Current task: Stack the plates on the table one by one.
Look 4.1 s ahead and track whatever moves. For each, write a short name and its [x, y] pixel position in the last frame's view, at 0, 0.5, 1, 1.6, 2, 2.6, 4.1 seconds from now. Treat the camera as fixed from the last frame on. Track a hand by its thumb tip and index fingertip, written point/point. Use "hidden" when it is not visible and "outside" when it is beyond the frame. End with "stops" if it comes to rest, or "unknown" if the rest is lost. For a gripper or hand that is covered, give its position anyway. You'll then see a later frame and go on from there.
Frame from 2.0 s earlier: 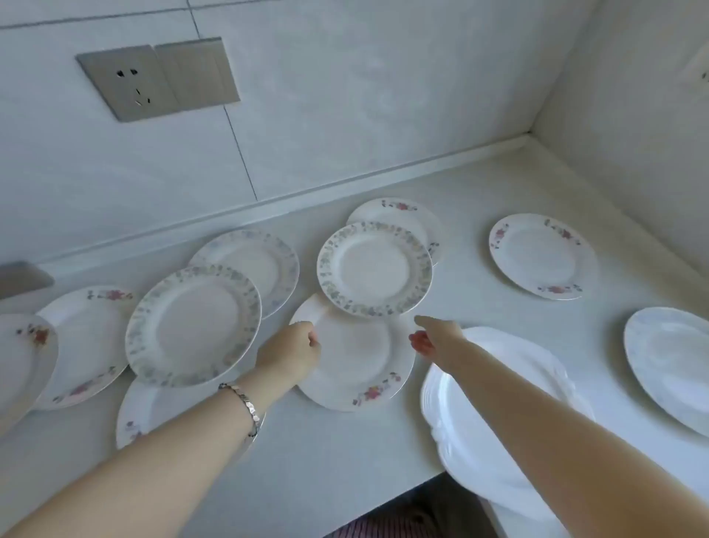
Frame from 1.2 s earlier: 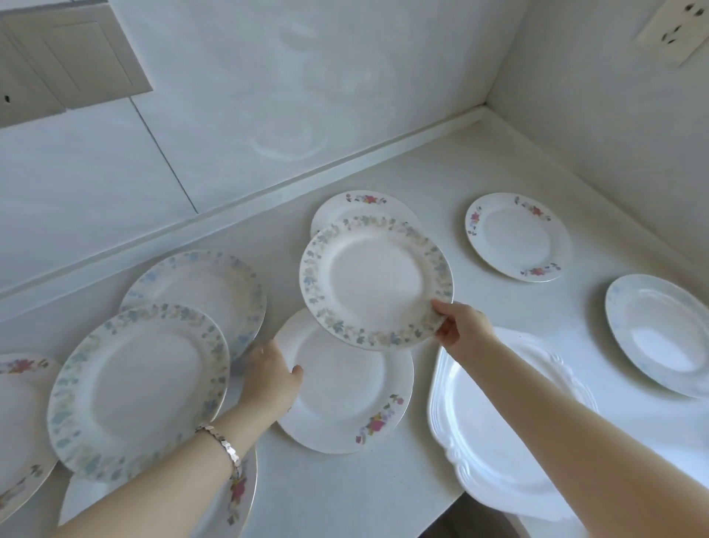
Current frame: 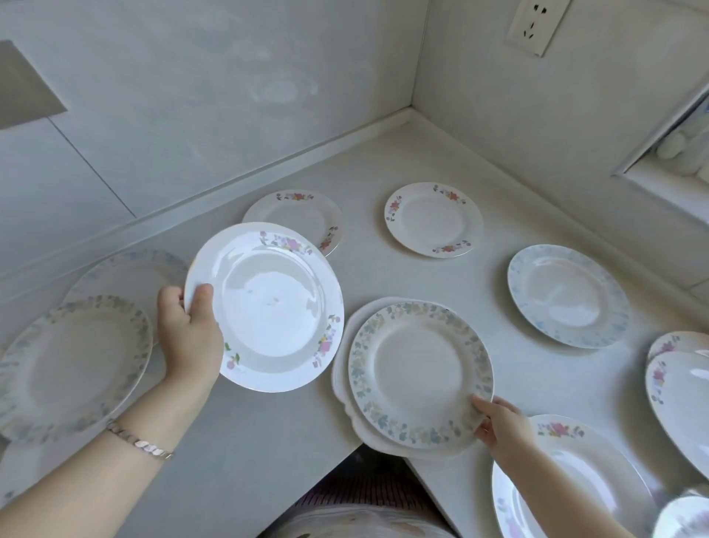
green leaf-rimmed plate: [420, 375] [415, 374] [430, 388] [430, 388] hidden hidden hidden
pink floral plate: [266, 306] [279, 305] [336, 323] [417, 387] [418, 380] [415, 378] [367, 382]
left hand: [203, 286]/[198, 304] [213, 285]/[212, 301] [267, 295]/[265, 310] [352, 350]/[340, 352] [362, 356]/[348, 351] [355, 365]/[345, 344] outside
right hand: [470, 404]/[468, 402] [456, 386]/[477, 419] [467, 317]/[449, 342] [462, 373]/[482, 355] [465, 367]/[478, 365] [457, 367]/[477, 357] [130, 354]/[126, 353]

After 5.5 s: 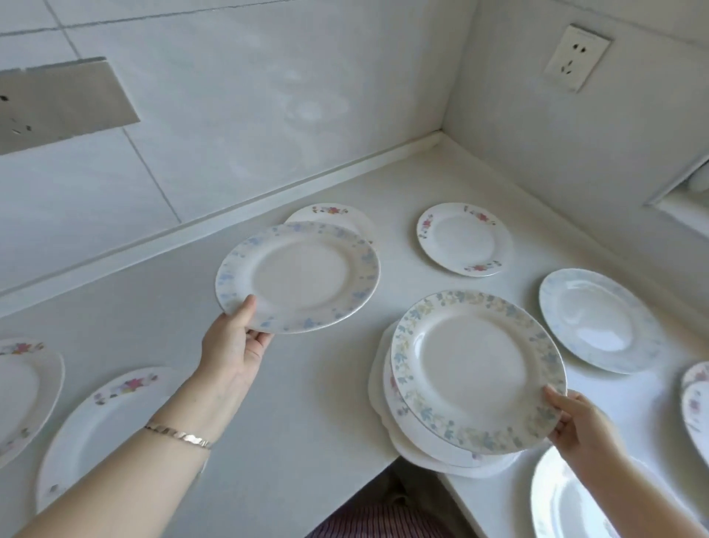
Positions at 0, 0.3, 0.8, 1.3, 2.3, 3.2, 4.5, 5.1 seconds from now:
green leaf-rimmed plate: [477, 372] [497, 387] [475, 390] [466, 391] hidden hidden hidden hidden
blue-patterned plate: [298, 276] [366, 276] [366, 279] [376, 294] [433, 403] [435, 396] [489, 359] [489, 359]
left hand: [257, 298]/[253, 290] [341, 289]/[342, 282] [346, 285]/[347, 276] [357, 295]/[360, 284] [410, 365]/[384, 363] [407, 348]/[387, 338] outside outside
right hand: [541, 391]/[554, 399] [544, 409]/[560, 417] [522, 418]/[520, 431] [506, 408]/[531, 402] [515, 397]/[531, 394] [514, 387]/[531, 369] [190, 368]/[193, 373] [225, 370]/[228, 375]

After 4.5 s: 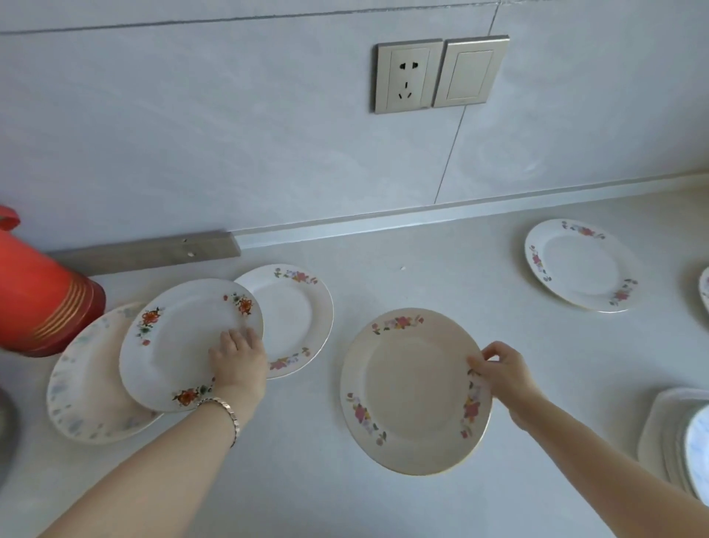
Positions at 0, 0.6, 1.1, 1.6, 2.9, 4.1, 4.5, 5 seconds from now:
pink floral plate: [417, 390] [470, 425] outside outside outside outside hidden hidden
orange floral plate: [191, 344] [194, 321] [591, 336] outside outside outside outside outside
left hand: [249, 359]/[246, 322] [214, 343]/[229, 321] [451, 353]/[497, 313] outside outside outside/[689, 420] outside/[688, 420] [702, 421]/[675, 420]
right hand: [468, 358]/[478, 366] [513, 377]/[528, 387] outside outside outside outside outside outside

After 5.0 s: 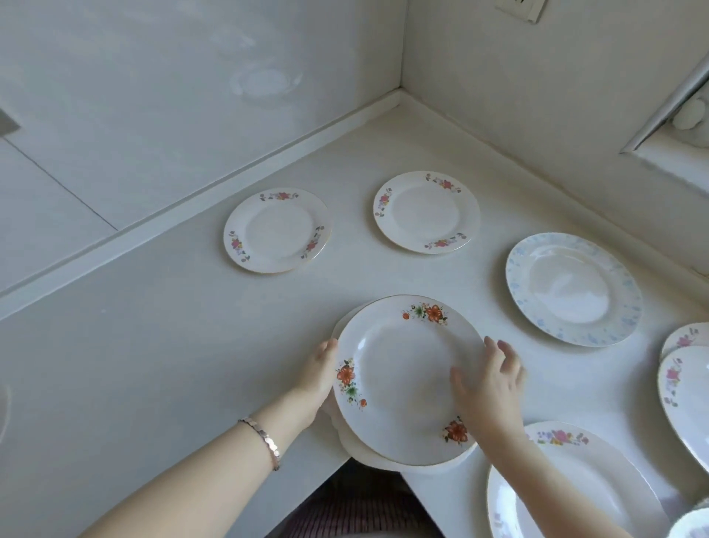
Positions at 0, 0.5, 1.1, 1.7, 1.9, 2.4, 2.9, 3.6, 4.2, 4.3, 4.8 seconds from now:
orange floral plate: [412, 379] [345, 392] [345, 392] [345, 392] [345, 392] [345, 392] [345, 392] [345, 392] hidden hidden hidden
pink floral plate: outside outside outside outside outside outside [421, 427] [431, 401] [418, 405] stops
blue-patterned plate: outside outside outside outside outside outside [301, 274] [362, 275] [382, 286] [406, 301] [438, 375]
left hand: [335, 340]/[342, 342] [81, 431]/[84, 437] outside outside outside outside [217, 303]/[240, 282] [301, 283]/[329, 271] [338, 284]/[362, 293] [373, 302]/[386, 314] [373, 307]/[385, 322]
right hand: [457, 368]/[485, 340] [208, 375]/[211, 366] outside [20, 441]/[17, 437] [35, 429]/[29, 428] [176, 407]/[175, 409] [503, 413]/[521, 421] [485, 402]/[491, 410] [527, 318]/[491, 342] [519, 303]/[469, 333] [523, 346]/[518, 347]

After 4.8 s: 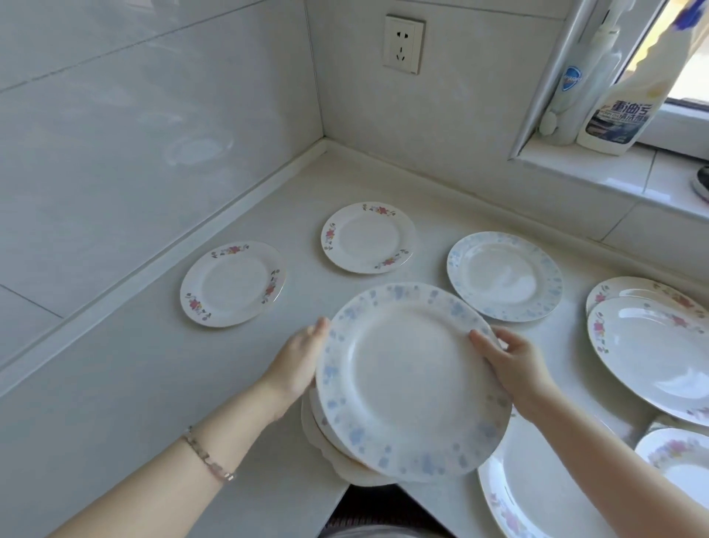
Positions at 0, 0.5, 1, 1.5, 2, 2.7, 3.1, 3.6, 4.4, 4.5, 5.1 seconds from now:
blue-patterned plate: [413, 382] [384, 401] [390, 398] [390, 396] [410, 402] [410, 402] [410, 402] [410, 402] [410, 402] [410, 402] hidden
pink floral plate: [368, 237] [368, 237] [368, 237] [368, 237] [368, 237] [365, 235] [369, 228] [414, 285] [389, 382] [390, 384] [389, 452]
pink floral plate: [233, 284] [233, 284] [233, 284] [233, 284] [233, 284] [232, 277] [247, 269] [267, 254] [302, 299] [304, 302] [382, 360]
left hand: [334, 326]/[347, 338] [318, 367]/[308, 359] [324, 360]/[313, 339] [307, 356]/[322, 355] [258, 345]/[264, 344] [230, 306]/[221, 295] [233, 301]/[228, 284] [231, 292]/[226, 276] [257, 336]/[256, 320] [260, 340]/[258, 322] [317, 373]/[323, 356]
right hand: [469, 330]/[465, 332] [436, 354]/[448, 371] [438, 361]/[446, 349] [431, 360]/[435, 344] [402, 334]/[397, 319] [385, 263]/[387, 263] [386, 244]/[390, 244] [469, 298]/[463, 295] [449, 387]/[458, 375] [449, 391]/[457, 380] [439, 342]/[442, 343]

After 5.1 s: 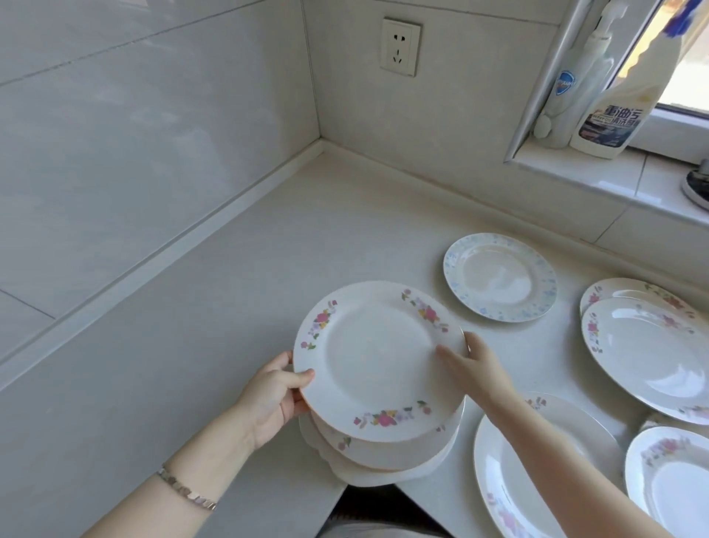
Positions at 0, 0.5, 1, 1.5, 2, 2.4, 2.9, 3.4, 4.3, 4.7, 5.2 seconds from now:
pink floral plate: [380, 361] [386, 390] [384, 389] [385, 383] [392, 328] [388, 331] [388, 331] hidden hidden hidden hidden
blue-patterned plate: [500, 277] [500, 277] [500, 277] [500, 277] [500, 277] [500, 276] [451, 272] [398, 322] [390, 323] stops
pink floral plate: [545, 468] [545, 468] [545, 468] [545, 468] [545, 468] [545, 468] [545, 468] [545, 468] [545, 468] [545, 483] [547, 366]
white scalloped platter: [366, 477] [366, 477] [366, 477] [356, 466] [376, 402] stops
left hand: [316, 374]/[321, 357] [323, 398]/[309, 397] [323, 354]/[314, 345] [324, 359]/[322, 385] [337, 308]/[332, 333] [334, 306]/[334, 324] [324, 303]/[325, 295] [322, 295]/[346, 298] [343, 322]/[332, 310] [346, 333]/[328, 325] [344, 332]/[325, 327]
right hand: [437, 342]/[439, 343] [440, 382]/[460, 358] [443, 350]/[445, 342] [440, 359]/[448, 364] [456, 296]/[452, 322] [495, 314]/[496, 314] [494, 320]/[490, 312] [450, 356]/[445, 347] [474, 386]/[486, 359] [507, 429]/[507, 394] [542, 324]/[541, 306]

